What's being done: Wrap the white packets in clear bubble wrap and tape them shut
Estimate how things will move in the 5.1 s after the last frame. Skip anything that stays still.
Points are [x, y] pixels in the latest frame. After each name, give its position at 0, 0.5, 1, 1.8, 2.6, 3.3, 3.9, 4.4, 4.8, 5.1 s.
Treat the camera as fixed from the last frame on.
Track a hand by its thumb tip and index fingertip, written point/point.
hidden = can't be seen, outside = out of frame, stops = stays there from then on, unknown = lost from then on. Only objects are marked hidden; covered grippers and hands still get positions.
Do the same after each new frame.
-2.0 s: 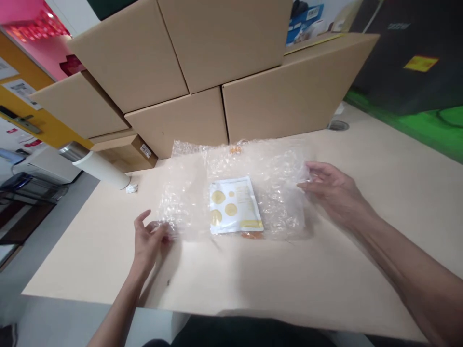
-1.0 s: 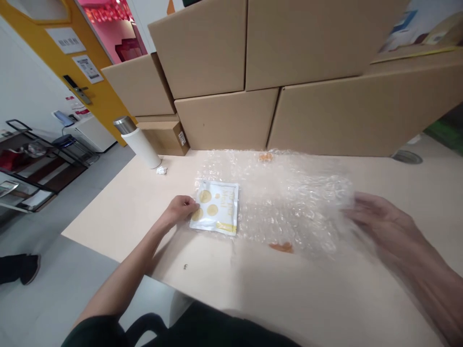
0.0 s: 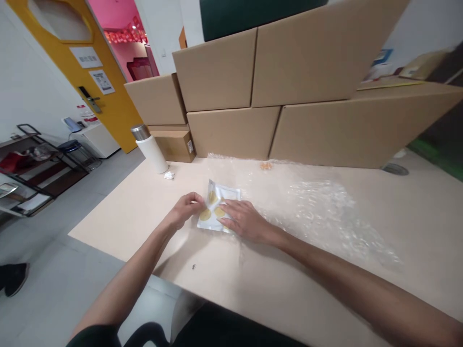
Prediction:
white packet with yellow circles: [220, 209] [266, 201] [271, 209] [336, 211] [329, 268] [276, 234] [257, 200] [255, 197] stops
clear bubble wrap sheet: [286, 207] [301, 201] [303, 207] [327, 205] [309, 258] [275, 233] [258, 205] [256, 201] stops
left hand: [209, 204]/[203, 205] [263, 203]/[265, 198] [273, 222]/[284, 220] [364, 240]/[364, 214] [304, 192]/[308, 189] [254, 190]/[262, 195] [247, 191]/[239, 182] [251, 201]/[238, 176] [243, 219]/[239, 181] [244, 218]/[238, 181]
right hand: [220, 219]/[216, 210] [271, 201]/[256, 203] [287, 209]/[277, 211] [362, 230]/[348, 218] [347, 233]/[326, 222] [282, 191]/[286, 197] [270, 178]/[276, 178] [263, 194]/[263, 179] [257, 219]/[260, 183] unknown

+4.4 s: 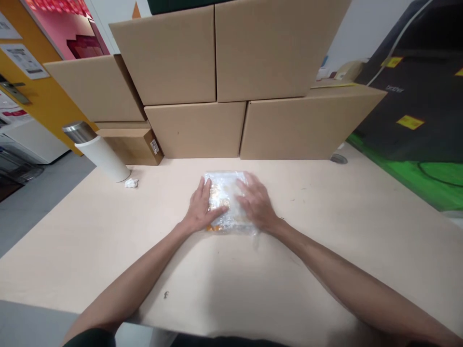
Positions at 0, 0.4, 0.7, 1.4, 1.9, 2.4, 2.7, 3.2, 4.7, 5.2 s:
white packet with yellow circles: [229, 200] [225, 193] [226, 195] [236, 203] [247, 205] [223, 193] [242, 205] [241, 214] [251, 225] [251, 225]
clear bubble wrap sheet: [230, 203] [227, 204] [228, 205] [231, 204] [231, 201] [230, 183] [244, 184] [244, 201] [245, 193] [255, 203]
left hand: [224, 207]/[210, 180] [219, 226]/[212, 184] [219, 225]/[211, 185] [223, 234]/[217, 188] [220, 211]/[228, 199] [193, 188]/[196, 182] [215, 200]/[209, 186] [218, 208]/[207, 192] [178, 201]/[168, 188] [180, 214]/[176, 212]
right hand: [236, 197]/[235, 180] [232, 225]/[232, 185] unknown

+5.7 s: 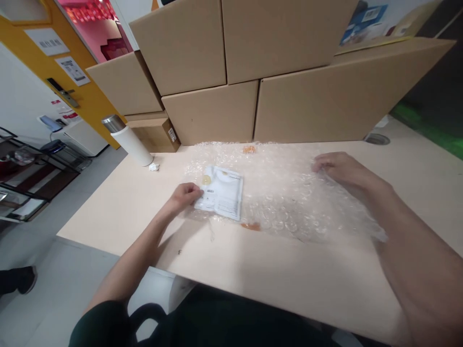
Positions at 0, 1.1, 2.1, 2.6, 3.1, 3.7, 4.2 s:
white packet with yellow circles: [221, 193] [183, 190] [236, 189] [291, 187] [299, 190] [303, 232] [256, 197]
clear bubble wrap sheet: [271, 191] [253, 187] [266, 188] [289, 183] [297, 187] [285, 229] [256, 206]
left hand: [204, 192]/[198, 197] [183, 186]/[178, 188] [222, 185]/[212, 177] [286, 198]/[286, 182] [302, 217]/[301, 199] [266, 185]/[274, 170] [214, 163]/[248, 170]

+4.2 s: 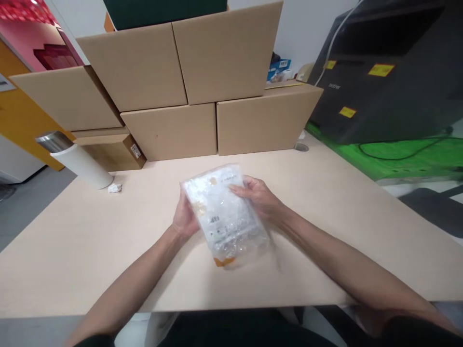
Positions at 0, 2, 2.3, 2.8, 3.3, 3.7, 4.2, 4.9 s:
white packet with yellow circles: [223, 207] [212, 219] [211, 201] [214, 198] stops
clear bubble wrap sheet: [226, 215] [216, 227] [214, 207] [215, 202] stops
left hand: [183, 179]/[216, 182] [171, 177]/[196, 182] [200, 198]/[198, 181] [203, 202]/[207, 186] [211, 223]/[217, 198] [206, 220]/[206, 187] [203, 223]/[205, 184] [204, 224]/[202, 183]
right hand: [231, 189]/[230, 186] [219, 187]/[220, 187] [218, 176]/[222, 178] [216, 184]/[216, 174] unknown

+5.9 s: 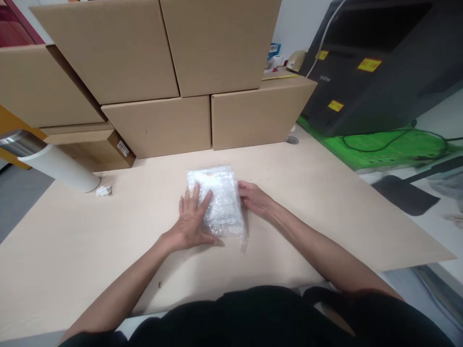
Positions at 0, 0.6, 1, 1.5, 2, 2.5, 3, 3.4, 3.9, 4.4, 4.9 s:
white packet with yellow circles: [216, 200] [202, 194] [192, 191] [191, 212] [197, 211] [201, 203] [201, 198] [216, 200] [216, 201] [173, 212] [173, 216]
clear bubble wrap sheet: [218, 203] [215, 197] [210, 188] [201, 205] [206, 193] [226, 196] [234, 191] [227, 192] [230, 194] stops
right hand: [230, 191]/[228, 187] [235, 175]/[244, 180] [248, 177]/[248, 176] [210, 166]/[201, 148] [208, 207]/[206, 173] [246, 190]/[247, 177] [252, 185]/[252, 174] [269, 185]/[272, 172] [268, 189]/[269, 180] [266, 189]/[269, 180] [270, 187]/[274, 175]

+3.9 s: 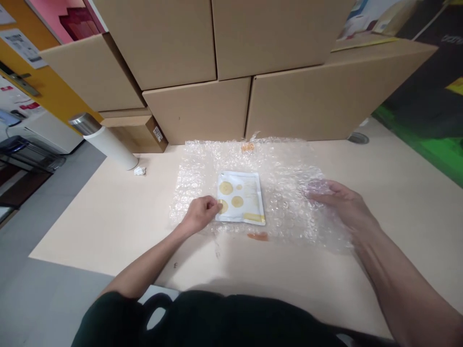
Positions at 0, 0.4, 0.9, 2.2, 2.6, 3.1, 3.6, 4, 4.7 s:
white packet with yellow circles: [240, 198] [195, 199] [194, 204] [225, 192] [238, 197] [246, 194] [292, 186] [293, 185] [275, 204]
clear bubble wrap sheet: [257, 193] [257, 194] [255, 196] [264, 187] [269, 186] [277, 186] [293, 180] [296, 180] [280, 212]
left hand: [223, 205]/[214, 213] [179, 207]/[173, 216] [178, 210]/[170, 217] [220, 205]/[224, 214] [252, 220]/[246, 218] [224, 187]/[220, 177] [309, 221]/[313, 197] [311, 224]/[312, 202] [255, 190]/[255, 172]
right hand: [308, 195]/[312, 184] [305, 195]/[311, 185] [311, 193]/[320, 179] [225, 189]/[218, 202] [260, 190]/[252, 187] [252, 189]/[247, 196] [317, 196]/[316, 181] [301, 175]/[306, 178] [296, 175]/[293, 180]

